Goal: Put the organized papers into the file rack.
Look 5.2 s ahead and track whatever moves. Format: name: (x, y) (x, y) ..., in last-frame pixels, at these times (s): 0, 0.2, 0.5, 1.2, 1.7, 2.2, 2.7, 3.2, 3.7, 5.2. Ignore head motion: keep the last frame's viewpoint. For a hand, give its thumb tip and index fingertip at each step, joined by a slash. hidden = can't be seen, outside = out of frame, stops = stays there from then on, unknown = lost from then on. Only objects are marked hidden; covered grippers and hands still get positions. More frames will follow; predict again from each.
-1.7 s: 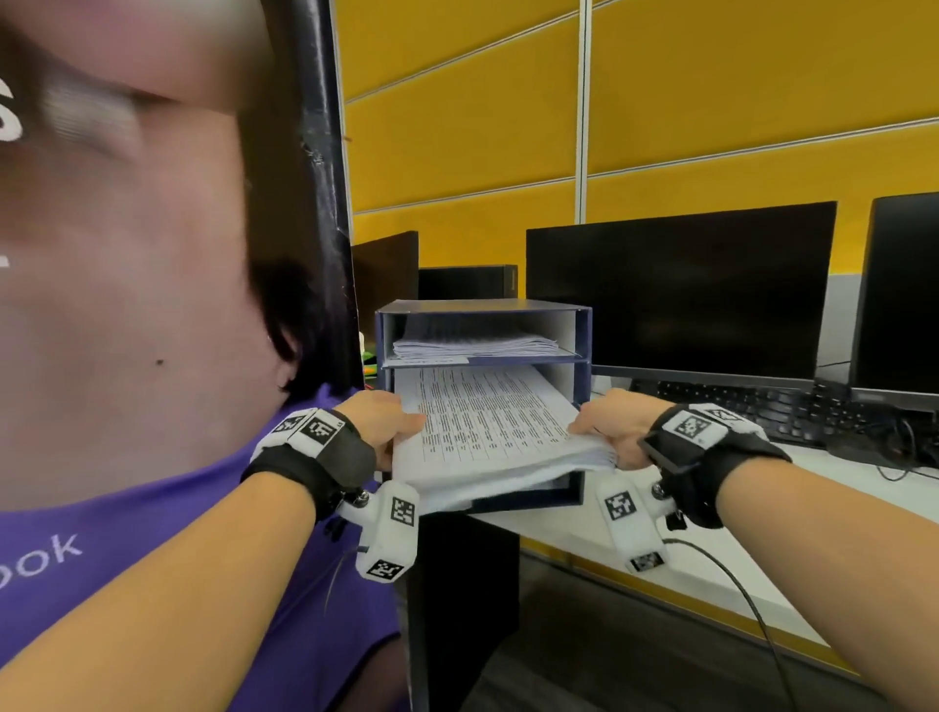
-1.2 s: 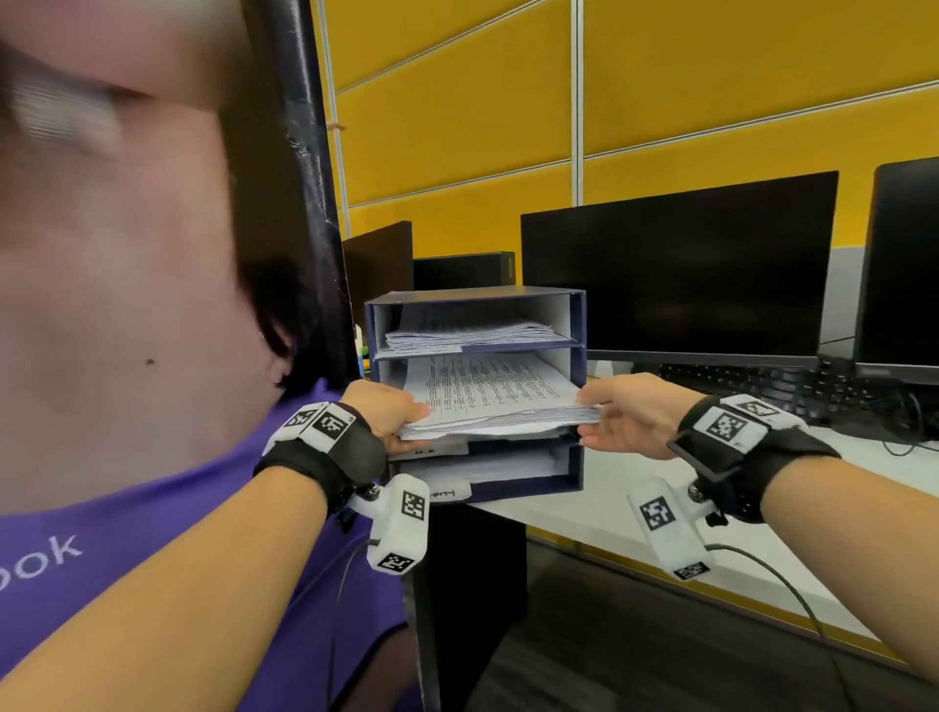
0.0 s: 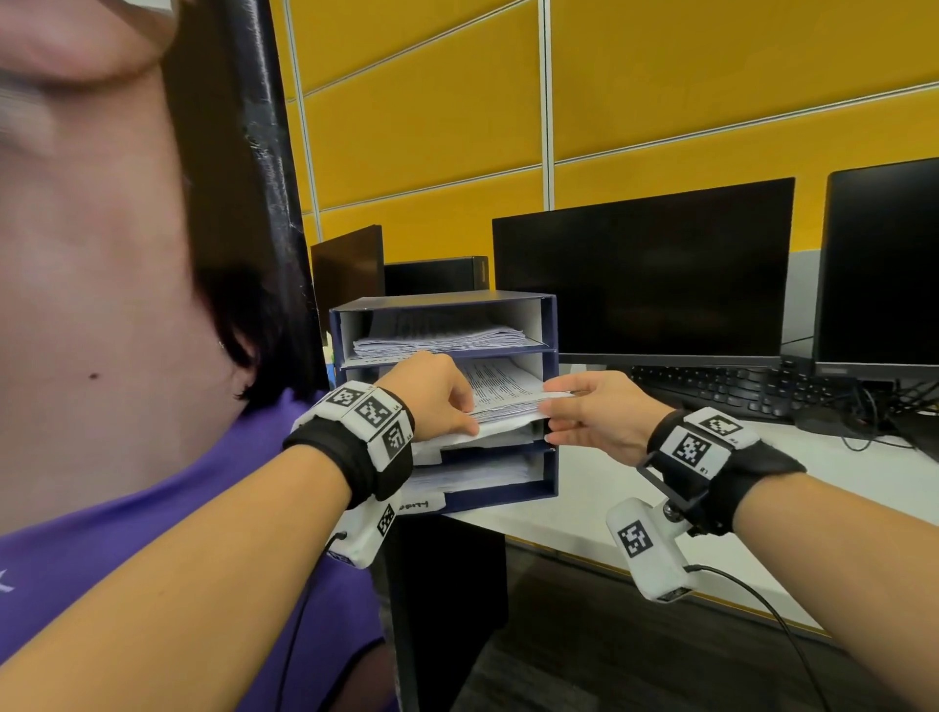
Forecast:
stack of printed white papers: (491, 393) (493, 392) (493, 392) (486, 396) (483, 394) (480, 393) (480, 389) (479, 397) (475, 399) (451, 386)
left hand: (484, 423)/(473, 410) (479, 419)/(470, 414) (472, 401)/(465, 414) (469, 388)/(462, 402) (472, 387)/(467, 393) (470, 383)/(465, 391) (468, 389)/(464, 391) (469, 451)/(455, 419) (448, 444)/(435, 418) (367, 396)/(382, 396)
right hand: (541, 409)/(541, 388) (543, 409)/(542, 386) (544, 406)/(546, 376) (526, 440)/(518, 438) (538, 431)/(518, 431) (535, 433)/(505, 427) (527, 416)/(497, 406) (519, 424)/(540, 414) (525, 431)/(524, 397) (531, 393)/(527, 408)

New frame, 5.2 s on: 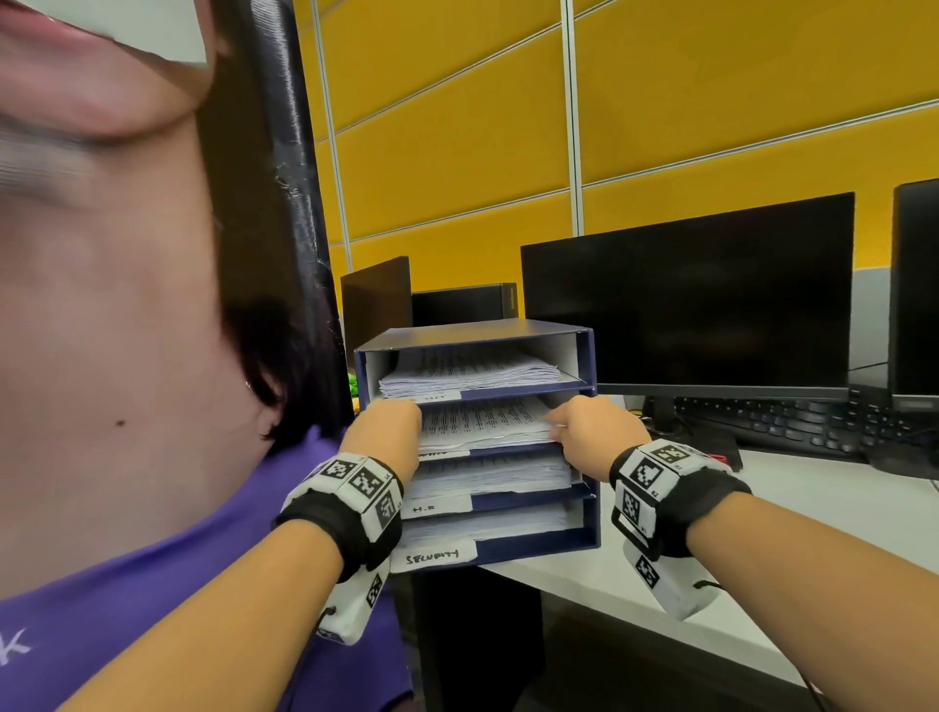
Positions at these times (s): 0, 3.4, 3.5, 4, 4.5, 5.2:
left hand: (392, 438)/(409, 438) (416, 409)/(404, 374) (413, 414)/(402, 381) (405, 419)/(393, 391) (388, 453)/(409, 451) (416, 528)/(404, 492)
right hand: (568, 433)/(564, 450) (572, 393)/(558, 368) (572, 394)/(558, 367) (572, 394)/(556, 364) (610, 426)/(584, 414) (585, 519)/(562, 504)

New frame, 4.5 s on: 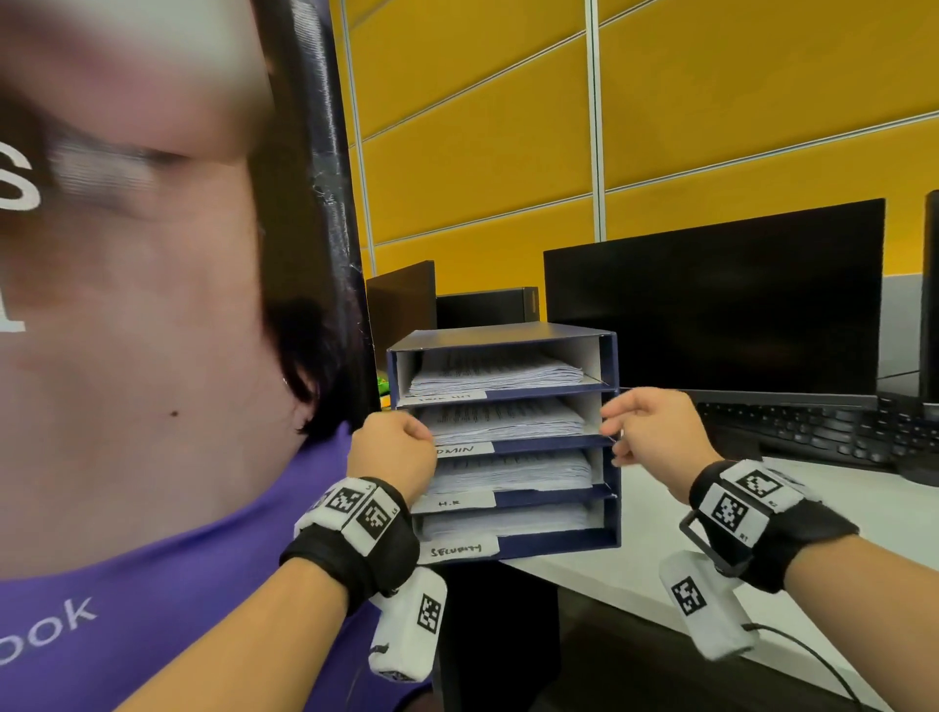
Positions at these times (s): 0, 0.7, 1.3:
left hand: (417, 448)/(437, 446) (441, 521)/(430, 487) (437, 521)/(428, 491)
right hand: (632, 427)/(606, 415) (606, 518)/(582, 503) (596, 515)/(577, 488)

